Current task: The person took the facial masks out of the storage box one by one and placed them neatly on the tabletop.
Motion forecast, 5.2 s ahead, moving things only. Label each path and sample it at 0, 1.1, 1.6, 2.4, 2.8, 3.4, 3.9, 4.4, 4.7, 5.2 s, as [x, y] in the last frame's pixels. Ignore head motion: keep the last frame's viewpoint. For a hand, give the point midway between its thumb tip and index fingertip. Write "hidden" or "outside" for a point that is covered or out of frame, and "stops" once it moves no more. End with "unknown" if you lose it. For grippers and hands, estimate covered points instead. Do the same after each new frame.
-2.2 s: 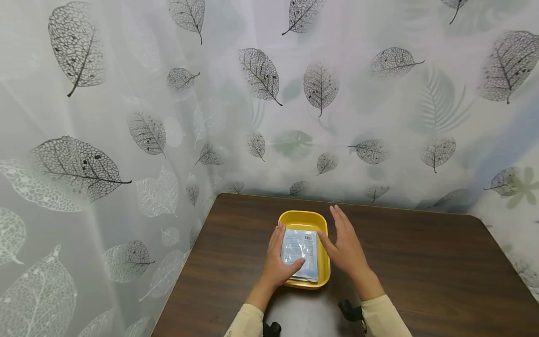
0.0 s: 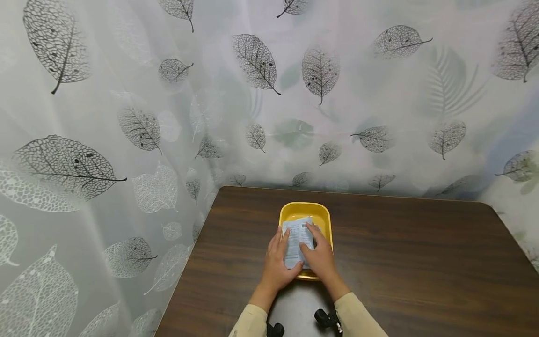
light blue facial mask packet: [298, 243] [296, 242] [312, 227] [369, 216] [358, 232] [351, 232] stops
right hand: [305, 233] [302, 238] [323, 225] [384, 211] [372, 227] [363, 231] [360, 232] [361, 231] [365, 228] [372, 205]

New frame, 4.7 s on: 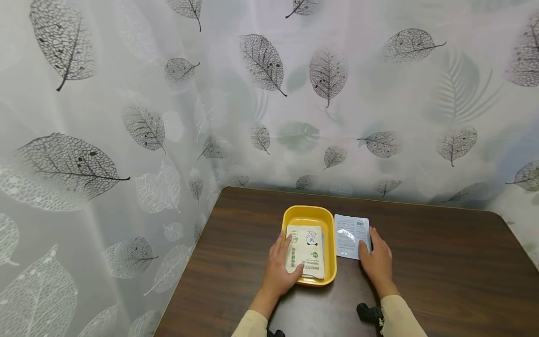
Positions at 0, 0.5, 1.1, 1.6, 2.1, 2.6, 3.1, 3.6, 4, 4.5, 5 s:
cream facial mask packet with cartoon: [305, 251] [305, 251] [305, 251] [301, 251] [301, 248] [299, 245] [300, 244] [300, 243] [306, 237] [325, 220] [347, 202]
right hand: [370, 234] [378, 212] [332, 214] [315, 231] [316, 232] [308, 236] [307, 236] [311, 238] [316, 235] [337, 217] [362, 201]

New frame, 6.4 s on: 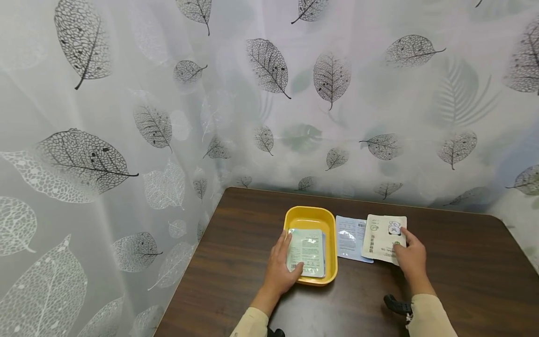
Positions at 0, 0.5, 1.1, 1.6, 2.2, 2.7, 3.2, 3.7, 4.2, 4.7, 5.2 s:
right hand: [403, 236] [401, 244] [400, 243] [402, 244] [405, 244] [416, 237] [407, 214] [366, 203] [333, 220] [319, 232] [319, 235]

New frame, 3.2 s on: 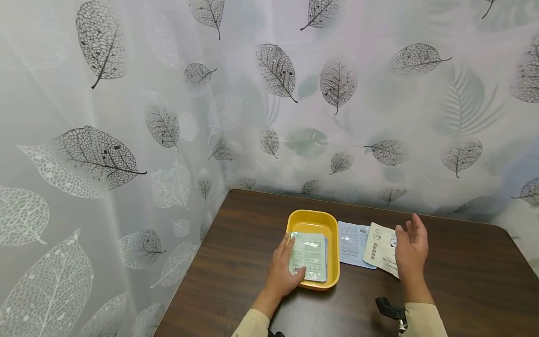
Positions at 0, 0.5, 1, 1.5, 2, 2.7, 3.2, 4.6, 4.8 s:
pale green facial mask packet: [307, 256] [307, 256] [307, 256] [307, 255] [307, 254] [304, 252] [303, 250] [327, 225] [341, 219]
right hand: [411, 220] [370, 208] [336, 224] [322, 236] [322, 238] [315, 242] [309, 244] [335, 223] [347, 217]

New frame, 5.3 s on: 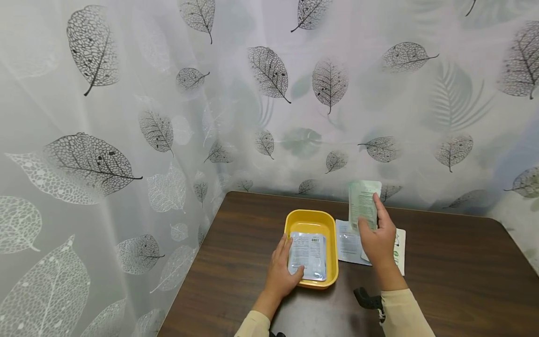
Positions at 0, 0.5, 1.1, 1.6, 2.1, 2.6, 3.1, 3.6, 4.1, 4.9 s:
pale green facial mask packet: [364, 207] [402, 213] [418, 240] [417, 253] [419, 255] stops
right hand: [371, 205] [413, 209] [434, 236] [437, 251] [436, 254] [434, 254] [434, 255] [443, 255] [448, 252] [397, 212]

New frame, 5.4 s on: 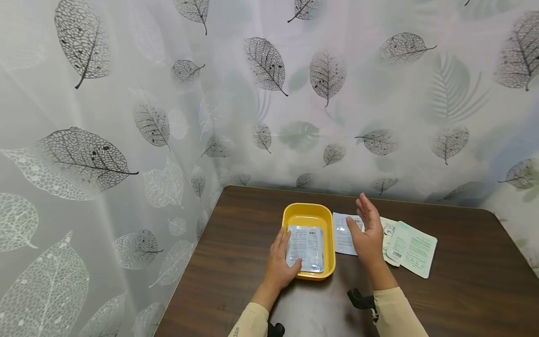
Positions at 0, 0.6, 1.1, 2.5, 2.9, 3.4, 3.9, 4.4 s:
light blue facial mask packet: [305, 248] [305, 248] [304, 248] [301, 247] [299, 245] [301, 242] [306, 236] [314, 227]
right hand: [358, 206] [321, 221] [312, 231] [305, 236] [305, 235] [310, 231] [315, 226] [326, 217]

